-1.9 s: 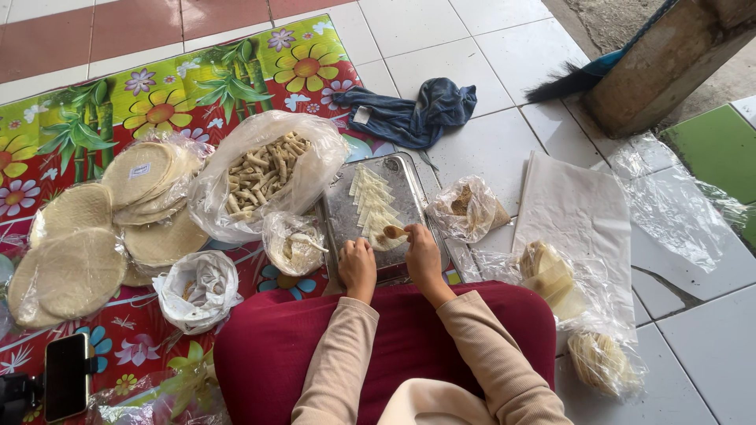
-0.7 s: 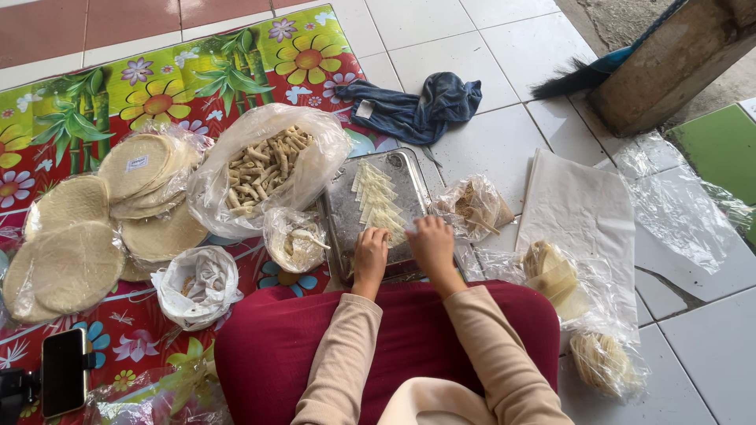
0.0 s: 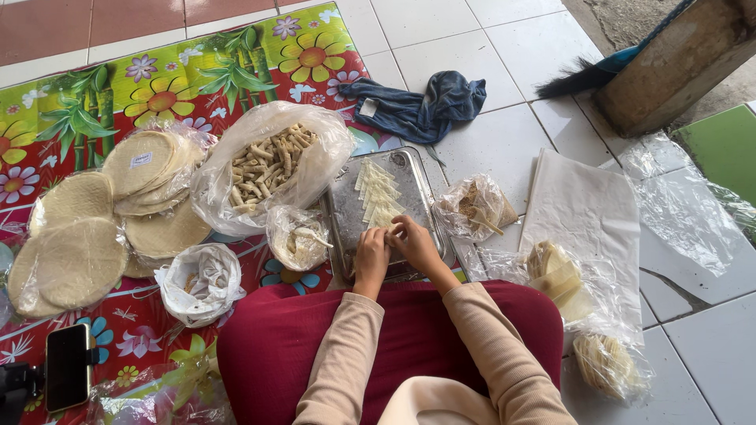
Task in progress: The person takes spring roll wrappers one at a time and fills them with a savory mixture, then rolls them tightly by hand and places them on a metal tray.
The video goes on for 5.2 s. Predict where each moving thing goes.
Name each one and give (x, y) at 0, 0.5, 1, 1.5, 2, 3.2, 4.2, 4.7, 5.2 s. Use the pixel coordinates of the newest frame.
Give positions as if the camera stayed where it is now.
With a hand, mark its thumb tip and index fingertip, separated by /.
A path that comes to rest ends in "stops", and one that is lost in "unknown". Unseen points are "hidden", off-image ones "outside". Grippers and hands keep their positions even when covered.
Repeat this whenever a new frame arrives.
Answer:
triangular spring roll wrapper: (391, 233) (386, 229) (389, 226) (388, 225) (386, 223) (387, 222) (363, 205) hidden hidden
left hand: (387, 244)/(386, 230) (382, 232)/(379, 223) (385, 229)/(384, 225) (386, 228)/(383, 226) (385, 228)/(384, 225) (385, 231)/(387, 217) (383, 209)/(379, 205) (337, 211)/(332, 207) (383, 239)/(374, 234)
right hand: (391, 237)/(395, 222) (391, 227)/(390, 223) (392, 230)/(395, 227) (392, 226)/(395, 226) (390, 226)/(392, 224) (394, 221)/(394, 217) (475, 211)/(475, 204) (484, 219)/(484, 222) (494, 223)/(491, 220)

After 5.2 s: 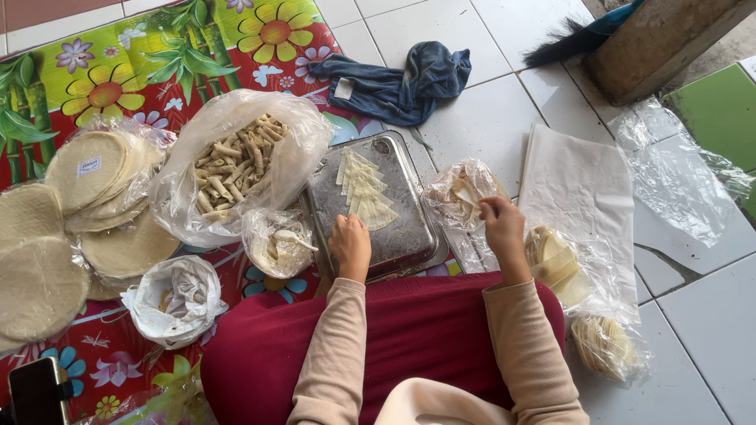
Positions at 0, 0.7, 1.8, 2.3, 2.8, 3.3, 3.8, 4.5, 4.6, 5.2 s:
wooden spoon: (469, 198) (380, 215) (480, 208) stops
triangular spring roll wrapper: (377, 215) (377, 215) (371, 216) (370, 212) (369, 206) (368, 190) (367, 165) (370, 151) (371, 149) (363, 136)
left hand: (366, 229)/(357, 225) (365, 229)/(351, 220) (371, 216)/(366, 217) (373, 226)/(368, 220) (373, 220)/(369, 221) (368, 212)/(367, 210) (368, 204)/(366, 200) (371, 206)/(368, 201) (369, 206)/(366, 202) (366, 197)/(362, 196)
right hand: (482, 206)/(479, 203) (402, 228)/(396, 213) (387, 224)/(399, 213) (379, 227)/(379, 219) (384, 213)/(383, 210) (377, 215)/(381, 212) (375, 212)/(377, 207) (379, 201)/(380, 196) (377, 203)/(379, 197) (373, 197)/(375, 189)

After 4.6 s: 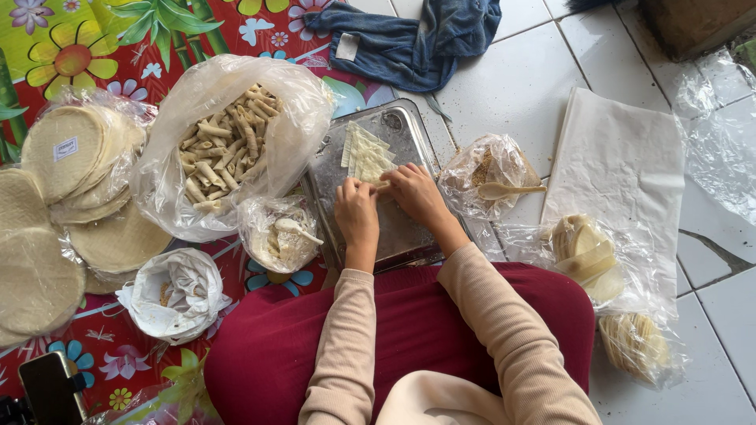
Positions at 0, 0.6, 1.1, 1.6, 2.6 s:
wooden spoon: (502, 191) (502, 191) (502, 191) (495, 196) (490, 175)
triangular spring roll wrapper: (379, 187) (370, 183) (352, 175) hidden hidden
left hand: (375, 194)/(371, 190) (370, 184)/(366, 183) (367, 175)/(364, 174) (231, 193)/(213, 184) (371, 194)/(364, 193)
right hand: (384, 190)/(386, 184) (379, 186)/(380, 176) (385, 157)/(387, 142) (506, 200)/(519, 181) (502, 164)/(504, 168)

